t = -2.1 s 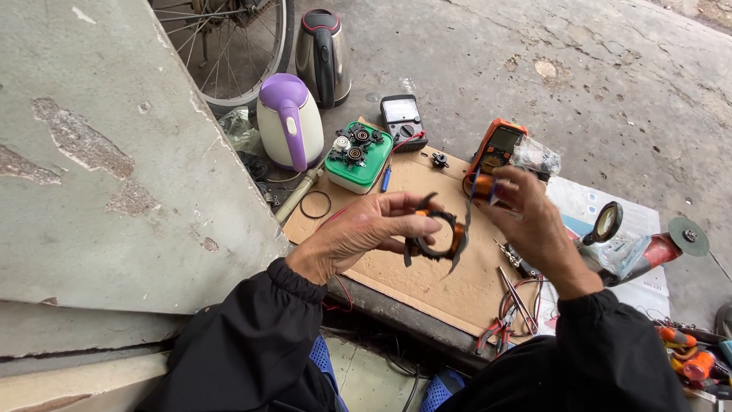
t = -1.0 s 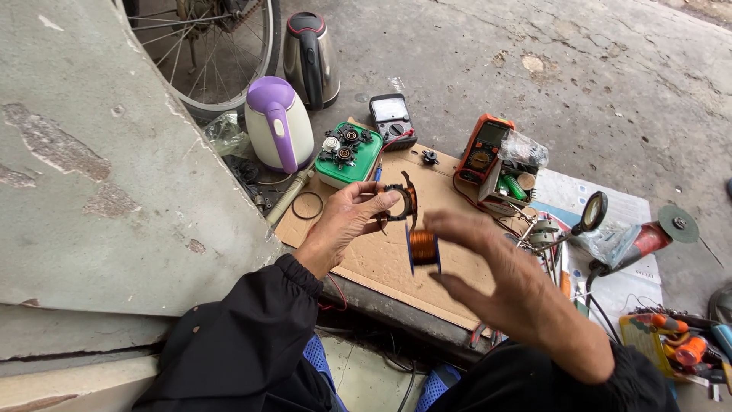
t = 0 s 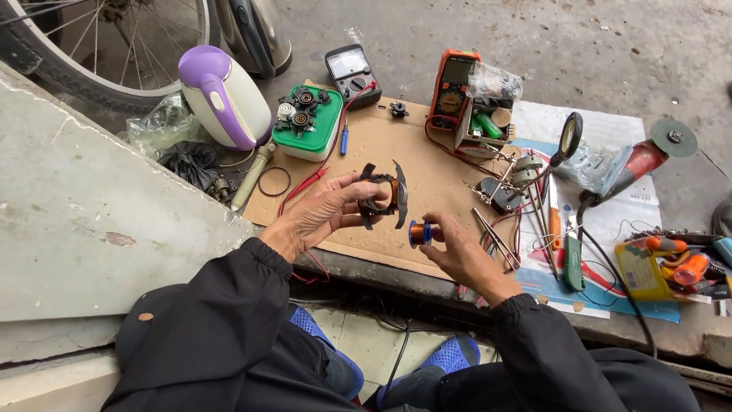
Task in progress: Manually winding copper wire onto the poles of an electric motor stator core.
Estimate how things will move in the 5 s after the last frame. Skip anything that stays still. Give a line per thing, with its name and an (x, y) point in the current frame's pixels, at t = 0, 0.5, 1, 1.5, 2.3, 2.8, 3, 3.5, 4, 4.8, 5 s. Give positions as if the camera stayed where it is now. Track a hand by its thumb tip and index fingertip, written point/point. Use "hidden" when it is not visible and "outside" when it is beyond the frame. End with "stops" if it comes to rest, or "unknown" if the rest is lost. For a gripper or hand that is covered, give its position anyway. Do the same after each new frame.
black motor stator core with copper windings: (383, 195) (355, 194) (396, 298) (371, 243) (346, 221) (363, 234) (367, 242) (379, 268) (385, 299) (374, 282) (374, 286)
blue spool of copper wire: (420, 233) (400, 275) (435, 207) (429, 241) (415, 292) (412, 258) (407, 243) (400, 202) (410, 197) (415, 267) (419, 283)
left hand: (373, 189)/(378, 181) (354, 187)/(344, 182) (396, 293)/(397, 273) (358, 236)/(364, 226) (338, 215)/(334, 214) (358, 226)/(353, 226) (366, 232)/(360, 229) (384, 250)/(377, 252) (413, 286)/(414, 271) (388, 255)/(394, 251) (386, 253)/(397, 253)
right hand: (424, 252)/(426, 218) (414, 295)/(401, 244) (436, 228)/(447, 192) (433, 259)/(429, 226) (439, 311)/(413, 267) (422, 287)/(414, 225) (410, 270)/(406, 215) (413, 223)/(403, 188) (433, 214)/(411, 187) (433, 284)/(418, 257) (438, 304)/(410, 264)

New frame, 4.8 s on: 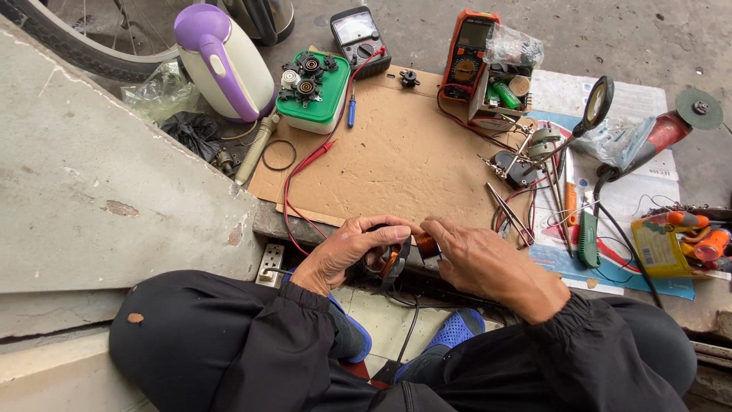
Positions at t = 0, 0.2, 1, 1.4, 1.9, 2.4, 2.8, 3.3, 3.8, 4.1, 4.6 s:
black motor stator core with copper windings: (387, 259) (386, 263) (399, 269) (396, 264) (369, 233) (378, 234) (383, 240) (395, 254) (396, 266) (376, 234) (379, 225)
blue spool of copper wire: (428, 245) (434, 260) (442, 225) (435, 220) (399, 276) (396, 274) (407, 252) (410, 209) (415, 214) (401, 249) (402, 269)
left hand: (402, 232)/(407, 228) (399, 229)/(410, 230) (413, 237)/(416, 240) (401, 219)/(409, 237) (354, 199)/(367, 214) (388, 211)/(370, 210) (395, 223)/(385, 220) (396, 230)/(395, 235) (400, 236)/(394, 244) (359, 204)/(367, 214) (378, 217)/(372, 208)
right hand: (447, 262)/(431, 235) (453, 281)/(424, 241) (453, 237)/(443, 214) (435, 232)/(442, 212) (399, 296)/(404, 266) (398, 293)/(402, 264) (408, 269)/(412, 235) (417, 213)/(421, 191) (417, 215)/(422, 198) (401, 257)/(405, 235) (413, 282)/(402, 249)

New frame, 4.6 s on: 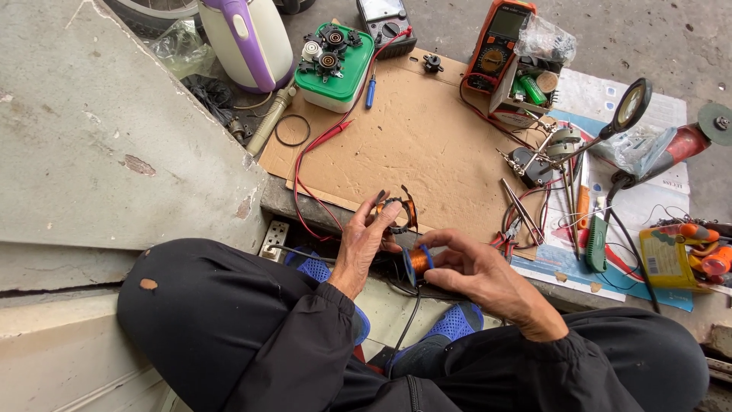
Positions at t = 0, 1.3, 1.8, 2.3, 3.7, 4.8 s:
black motor stator core with copper windings: (396, 214) (397, 210) (424, 247) (392, 212) (384, 207) (388, 207)
blue spool of copper wire: (419, 262) (427, 274) (438, 187) (425, 238) (423, 277) (418, 231)
left hand: (397, 205)/(388, 196) (395, 216)/(383, 197) (423, 250)/(414, 226) (385, 214)/(380, 197) (372, 207)/(370, 193) (375, 196)/(378, 191)
right hand: (429, 276)/(420, 241) (437, 298)/(424, 255) (445, 212)/(449, 167) (428, 252)/(433, 221) (433, 301)/(423, 259) (417, 246)/(421, 213)

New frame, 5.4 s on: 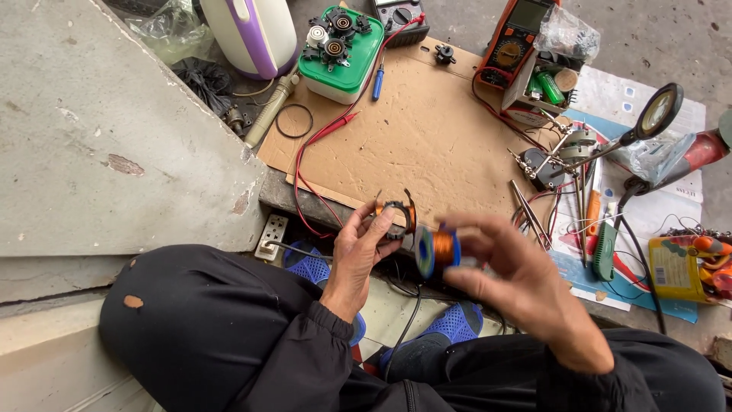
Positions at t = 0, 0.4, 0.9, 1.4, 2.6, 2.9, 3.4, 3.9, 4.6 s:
black motor stator core with copper windings: (396, 219) (420, 258) (396, 210) (399, 224) (411, 263) (398, 230) (399, 231) (387, 227) (410, 260)
blue spool of copper wire: (438, 251) (447, 171) (416, 283) (443, 247) (453, 198) (433, 262) (435, 281) (429, 214) (414, 196)
left hand: (387, 217)/(383, 201) (410, 251)/(416, 230) (384, 209)/(387, 188) (393, 219)/(388, 201) (408, 245)/(412, 240) (397, 210)/(402, 213) (390, 215)/(405, 224) (393, 229)/(390, 226) (423, 240)/(423, 256)
right hand: (451, 285)/(443, 220) (454, 196)/(459, 155) (423, 307)/(413, 266) (452, 286)/(451, 237) (450, 219)/(465, 184) (436, 284)/(430, 242) (446, 320)/(443, 254) (435, 252)/(430, 184) (421, 236)/(417, 169)

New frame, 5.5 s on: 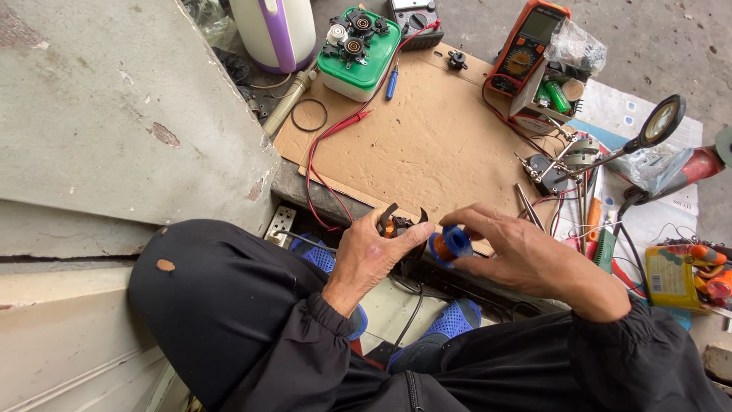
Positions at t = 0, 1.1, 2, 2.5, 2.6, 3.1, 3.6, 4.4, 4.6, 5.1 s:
black motor stator core with copper windings: (403, 231) (410, 239) (421, 226) (407, 211) (408, 212) (405, 211) (409, 238) (409, 205) (406, 204) (418, 211)
blue spool of copper wire: (450, 245) (452, 232) (436, 215) (422, 250) (424, 253) (429, 262) (451, 215) (433, 230) (428, 249) (420, 264)
left hand: (429, 231)/(399, 243) (429, 216)/(404, 237) (423, 201)/(414, 214) (398, 173)/(401, 203) (398, 183)/(406, 205) (415, 206)/(395, 206) (429, 231)/(406, 228) (409, 200)/(400, 193) (404, 200)/(397, 195) (414, 206)/(409, 198)
right hand: (463, 265)/(449, 227) (473, 230)/(456, 211) (445, 211)/(441, 192) (440, 252)/(433, 229) (446, 249)/(427, 236) (448, 248)/(427, 241) (459, 231)/(462, 192) (440, 245)/(439, 212) (440, 265)/(431, 231) (437, 265)/(419, 246)

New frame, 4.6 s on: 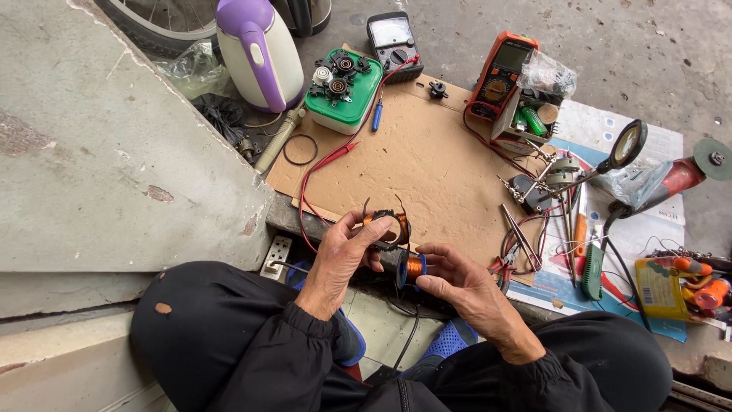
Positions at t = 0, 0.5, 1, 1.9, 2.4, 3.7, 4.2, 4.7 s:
black motor stator core with copper windings: (387, 229) (398, 235) (388, 230) (407, 259) (405, 238) (412, 221) (402, 178) (409, 199)
blue spool of copper wire: (412, 269) (405, 283) (407, 278) (434, 219) (429, 240) (433, 189) (424, 226) (448, 210)
left hand: (384, 226)/(380, 220) (393, 232)/(390, 223) (385, 229)/(382, 222) (418, 261)/(401, 236) (410, 231)/(402, 220) (415, 218)/(405, 192) (398, 163)/(389, 175) (422, 191)/(394, 185)
right hand: (422, 284)/(415, 251) (419, 284)/(404, 266) (417, 286)/(412, 264) (441, 235)/(450, 202) (426, 259)/(432, 221) (434, 212)/(448, 167) (427, 247)/(430, 204) (450, 237)/(458, 189)

